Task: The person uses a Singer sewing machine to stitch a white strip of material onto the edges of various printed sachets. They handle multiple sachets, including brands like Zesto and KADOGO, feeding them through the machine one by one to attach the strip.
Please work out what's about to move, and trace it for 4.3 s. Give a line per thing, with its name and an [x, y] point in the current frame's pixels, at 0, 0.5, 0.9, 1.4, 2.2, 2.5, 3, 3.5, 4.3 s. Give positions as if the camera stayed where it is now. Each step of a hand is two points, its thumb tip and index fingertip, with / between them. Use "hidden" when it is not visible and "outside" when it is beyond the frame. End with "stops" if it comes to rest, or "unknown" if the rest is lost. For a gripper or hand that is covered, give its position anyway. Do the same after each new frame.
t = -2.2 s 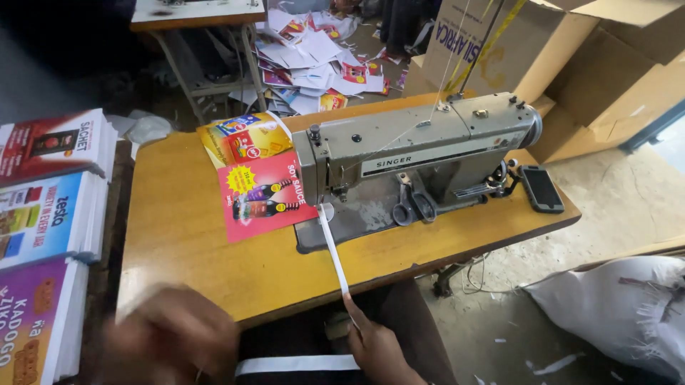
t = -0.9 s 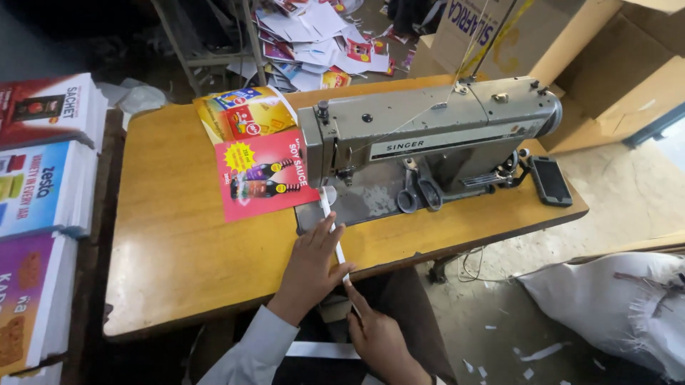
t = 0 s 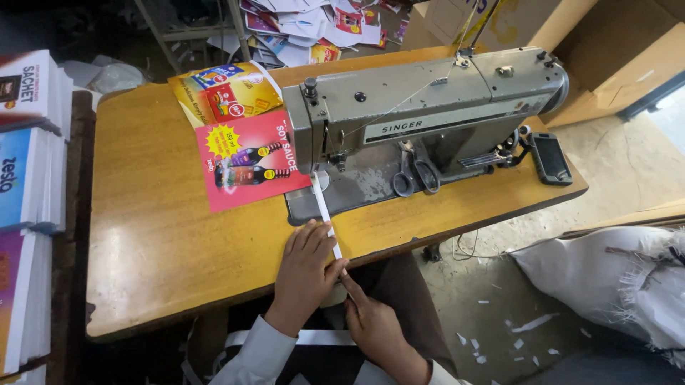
white ribbon strip: [335, 246] [334, 242] [328, 239] [326, 237] [323, 227] [325, 231] [331, 245] stops
left hand: [344, 260]/[335, 243] [341, 262]/[335, 244] [344, 257]/[331, 243] [339, 247]/[327, 232] [320, 235]/[322, 229] [319, 228]/[325, 223] [317, 222]/[321, 216] [347, 258]/[330, 241] [336, 230]/[325, 218]
right hand: [348, 304]/[343, 272] [350, 303]/[343, 271] [346, 302]/[337, 274] [343, 293]/[332, 263] [335, 267]/[326, 245] [332, 264]/[324, 240] [349, 294]/[338, 265] [346, 298]/[335, 274] [343, 286]/[332, 257]

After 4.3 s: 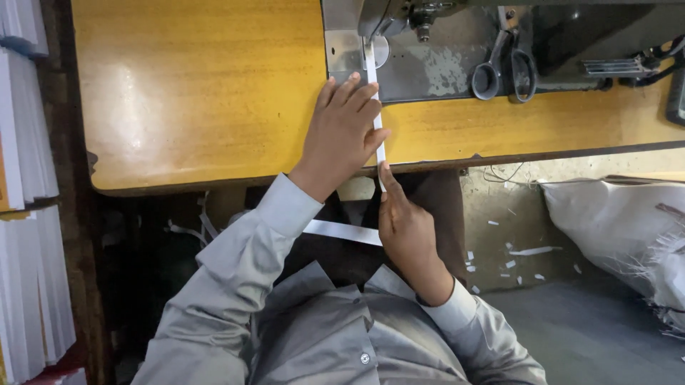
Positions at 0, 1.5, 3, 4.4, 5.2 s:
white ribbon strip: [380, 148] [380, 130] [357, 137] [373, 124] [372, 125]
black-handled scissors: [505, 62] [505, 62] [502, 66] [479, 87] [463, 71]
left hand: [391, 128]/[380, 109] [383, 124]/[381, 101] outside outside outside
right hand: [387, 198]/[382, 162] [386, 186]/[389, 152] [510, 81]/[522, 57] [467, 121]/[489, 109] [465, 78]/[481, 70]

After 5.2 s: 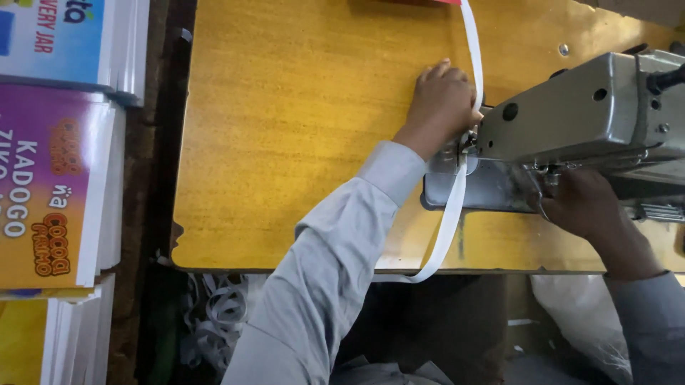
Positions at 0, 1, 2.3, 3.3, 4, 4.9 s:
white ribbon strip: [449, 225] [443, 233] [413, 249] [455, 221] [455, 242] [455, 244]
black-handled scissors: [538, 190] [586, 192] [605, 214] stops
left hand: [483, 115]/[470, 106] [466, 75]/[443, 71] [423, 307]/[407, 288] [478, 243]/[483, 211] [481, 266]/[478, 241] [478, 235]/[475, 213]
right hand: [540, 198]/[553, 193] [573, 208]/[584, 203] [472, 315]/[472, 286] [469, 294]/[477, 265] [471, 313]/[475, 283] [470, 304]/[473, 274]

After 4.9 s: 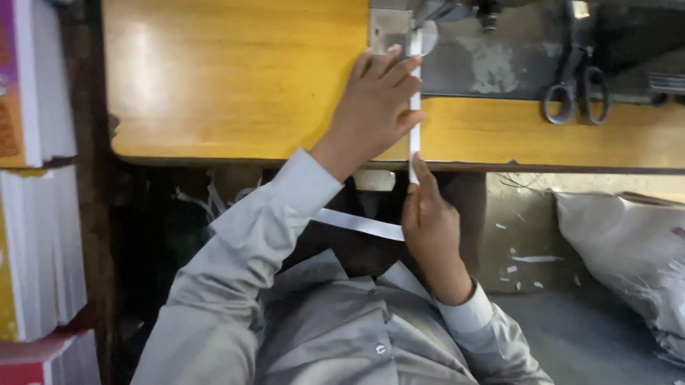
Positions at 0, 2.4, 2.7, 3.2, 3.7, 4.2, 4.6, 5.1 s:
white ribbon strip: [414, 139] [423, 121] [423, 136] [418, 150] [412, 156] [413, 137] stops
red and white tomato sachet card: hidden hidden outside [343, 128] [341, 115] [341, 113] [339, 110] [338, 79]
right hand: [414, 191]/[417, 159] [417, 192]/[416, 163] [418, 201]/[422, 172] [439, 196]/[426, 165] [422, 204]/[425, 169] [413, 205]/[417, 173] [406, 208]/[414, 174] [411, 193]/[416, 160]

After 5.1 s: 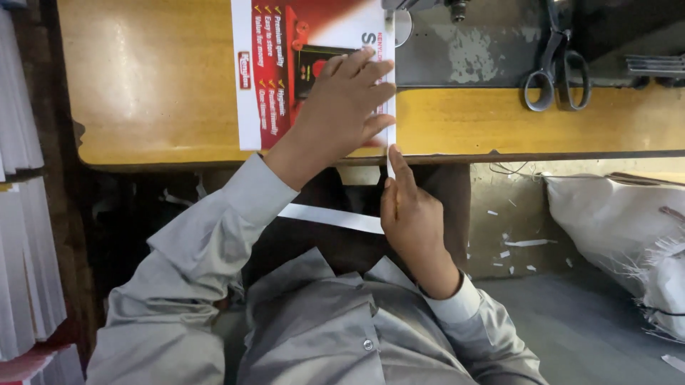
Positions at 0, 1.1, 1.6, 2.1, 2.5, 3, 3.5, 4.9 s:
white ribbon strip: [392, 123] [391, 89] [394, 133] [393, 140] [393, 125] [395, 120] [395, 126] [393, 126]
red and white tomato sachet card: [312, 71] outside [312, 32] [313, 29] [311, 1] outside outside outside
left hand: [390, 119]/[390, 95] [377, 67]/[376, 66] [396, 94]/[387, 88] [400, 129]/[392, 99] [399, 106]/[392, 79] [398, 95]/[389, 79] [400, 101]/[395, 75] outside
right hand: [392, 184]/[395, 151] [395, 103]/[391, 74] [399, 194]/[399, 159] [399, 209]/[396, 173] [397, 190]/[397, 154] [396, 181]/[397, 148] [397, 194]/[398, 160] [392, 199]/[395, 164]

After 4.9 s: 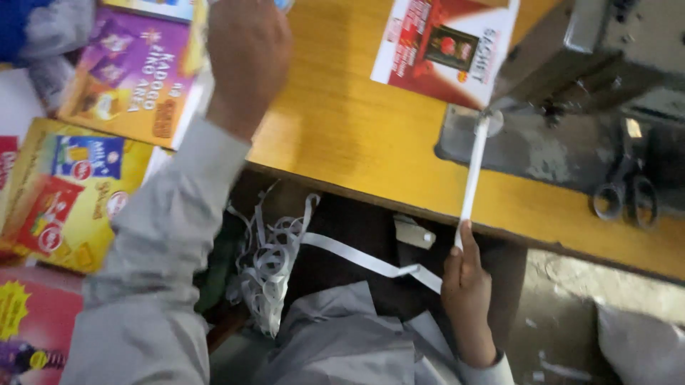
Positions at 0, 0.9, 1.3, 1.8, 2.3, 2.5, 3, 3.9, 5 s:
white ribbon strip: [471, 192] [474, 215] [476, 214] [475, 207] [473, 205] [474, 198] [472, 194] [473, 176] [485, 164]
blue and yellow Zesta card: [280, 5] [417, 172] [417, 171] [418, 165] [416, 165] [415, 163] [415, 156] [426, 108] [432, 99]
left hand: [269, 10]/[263, 12] [459, 223]/[469, 200] [466, 213]/[467, 190] [468, 193]/[482, 166] [476, 193]/[479, 171] [483, 204]/[482, 172] [484, 198]/[480, 165] [463, 178]/[472, 177] [456, 235]/[462, 216]
right hand: [455, 253]/[464, 225] [467, 251]/[478, 222] [468, 253]/[481, 223] [464, 255]/[478, 224] [457, 257]/[469, 230] [458, 255]/[462, 224] [459, 254]/[465, 224] [467, 209]/[468, 184] [489, 173]/[483, 149]

